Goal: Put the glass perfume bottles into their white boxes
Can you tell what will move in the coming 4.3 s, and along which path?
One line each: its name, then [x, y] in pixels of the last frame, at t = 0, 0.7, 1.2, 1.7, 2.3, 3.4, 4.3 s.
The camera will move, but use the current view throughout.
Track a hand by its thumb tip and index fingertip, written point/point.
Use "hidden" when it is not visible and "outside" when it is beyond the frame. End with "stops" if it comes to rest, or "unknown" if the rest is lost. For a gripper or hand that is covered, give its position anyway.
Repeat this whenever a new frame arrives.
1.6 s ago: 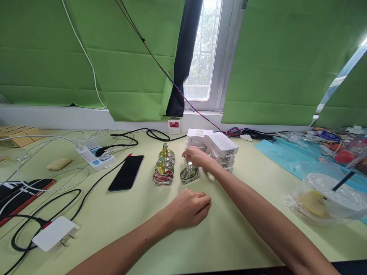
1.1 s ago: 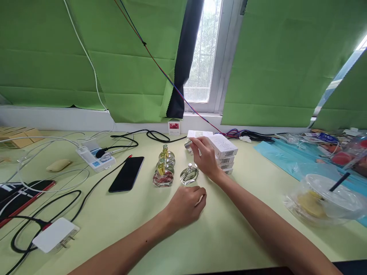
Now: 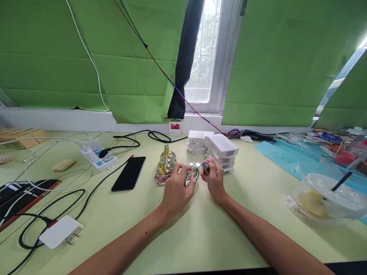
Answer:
small silver bottle cap: [206, 166] [203, 160] [200, 160] [200, 160] [198, 158] [193, 159] [193, 160]
left hand: [191, 175]/[191, 173] [190, 177]/[188, 165] stops
right hand: [210, 158]/[205, 167] [208, 160]/[204, 156] [206, 161]/[203, 159] [205, 161]/[200, 158] [205, 162]/[197, 152] [203, 166]/[195, 151] [203, 166]/[194, 152]

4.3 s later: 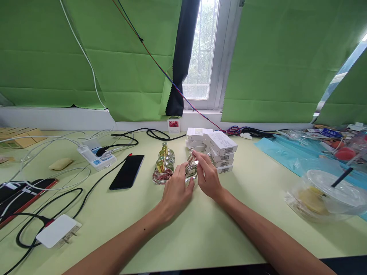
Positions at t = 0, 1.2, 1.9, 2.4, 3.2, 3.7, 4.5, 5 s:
right hand: [201, 164]/[192, 149] [201, 165]/[192, 150] [200, 165]/[187, 155] [200, 165]/[187, 156] stops

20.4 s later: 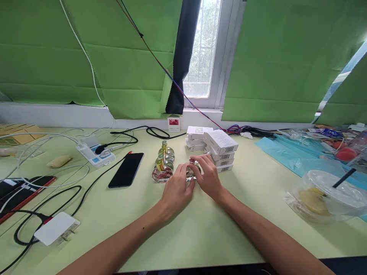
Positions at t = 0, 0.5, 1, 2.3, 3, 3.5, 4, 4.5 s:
clear glass perfume bottle: [190, 173] [190, 172] [190, 172] [189, 173] [186, 169] [182, 165] [179, 163] [179, 163]
small silver bottle cap: [192, 162] [191, 163] [191, 162] [190, 161] [186, 158] [183, 156] [179, 153] [179, 153]
left hand: [192, 178]/[193, 168] [191, 177]/[193, 169] [192, 176]/[194, 169] [190, 174]/[188, 160] [187, 174]/[186, 159] [190, 177]/[190, 178] [190, 178]/[192, 182] [192, 178]/[192, 182]

